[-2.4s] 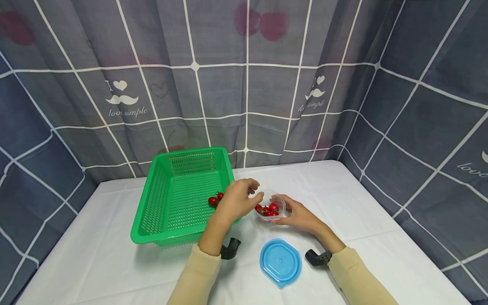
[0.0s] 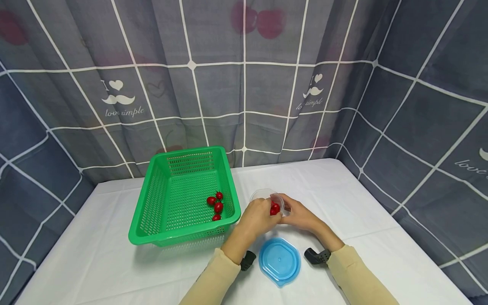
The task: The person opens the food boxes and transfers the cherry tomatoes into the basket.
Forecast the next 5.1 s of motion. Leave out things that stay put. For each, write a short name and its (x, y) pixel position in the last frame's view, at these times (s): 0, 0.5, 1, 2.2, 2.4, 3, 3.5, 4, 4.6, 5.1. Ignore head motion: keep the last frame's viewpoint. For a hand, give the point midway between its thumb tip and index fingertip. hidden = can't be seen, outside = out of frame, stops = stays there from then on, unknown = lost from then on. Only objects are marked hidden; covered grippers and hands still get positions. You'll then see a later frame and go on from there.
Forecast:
red cherry tomato: (274, 208) (275, 207) (276, 207) (277, 195) (275, 193) (260, 182) (244, 180) (225, 178) (217, 179) (221, 212)
left hand: (274, 213) (276, 211) (278, 211) (278, 196) (276, 194) (262, 184) (247, 183) (227, 179) (219, 181) (219, 181)

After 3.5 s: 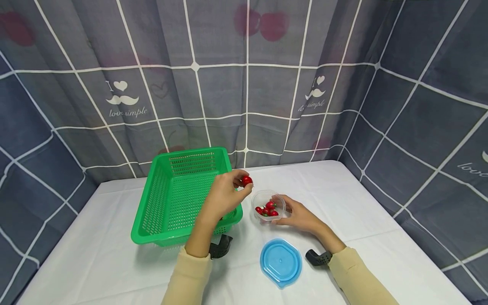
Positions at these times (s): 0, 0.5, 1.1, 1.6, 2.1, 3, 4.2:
red cherry tomato: (246, 180) (227, 178) (219, 180) (223, 211) stops
left hand: (248, 183) (229, 180) (221, 181) (221, 181) (231, 183) (265, 195) (277, 214)

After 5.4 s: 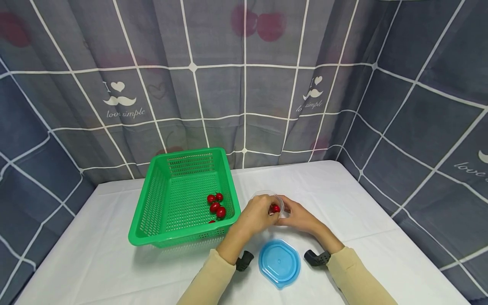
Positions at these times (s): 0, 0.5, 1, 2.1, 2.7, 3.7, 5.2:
red cherry tomato: (275, 208) (268, 195) (253, 187) (221, 180) (220, 183) hidden (222, 219)
left hand: (277, 213) (271, 197) (255, 188) (221, 181) (220, 183) (250, 191) (274, 207)

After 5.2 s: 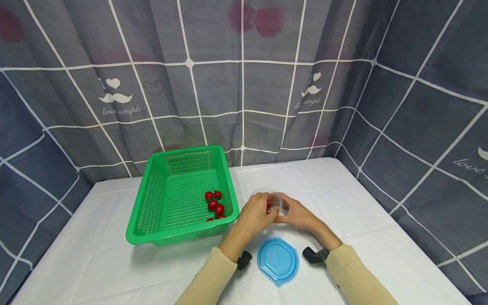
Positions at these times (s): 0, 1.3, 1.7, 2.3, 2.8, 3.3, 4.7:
red cherry tomato: (269, 206) (273, 208) (273, 208) (275, 204) (274, 197) (266, 189) (217, 172)
left hand: (272, 205) (277, 208) (277, 210) (277, 205) (275, 197) (267, 191) (218, 174)

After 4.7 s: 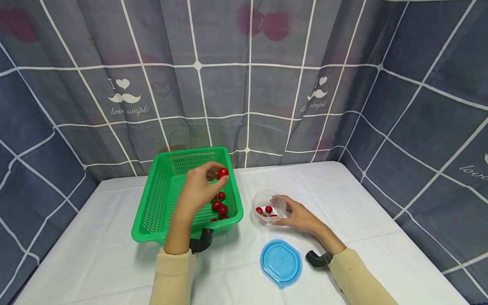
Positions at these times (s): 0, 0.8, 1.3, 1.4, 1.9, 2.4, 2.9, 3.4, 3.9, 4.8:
red cherry tomato: (223, 173) (210, 199) (202, 216) stops
left hand: (223, 175) (219, 175) (224, 176) (227, 177) (248, 184) (265, 192) (274, 201) (276, 205) (273, 206) (276, 210)

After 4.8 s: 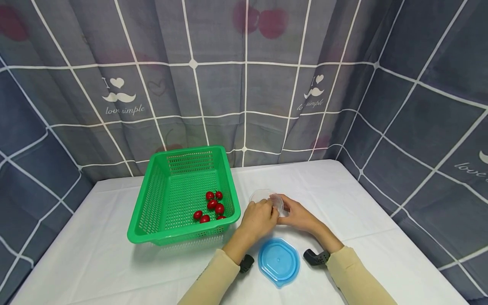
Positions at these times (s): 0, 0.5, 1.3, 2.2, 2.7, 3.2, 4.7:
red cherry tomato: hidden hidden (277, 207) (280, 198) (274, 192) (262, 183) (221, 199)
left hand: (273, 210) (275, 214) (278, 212) (282, 201) (276, 195) (263, 187) (219, 176)

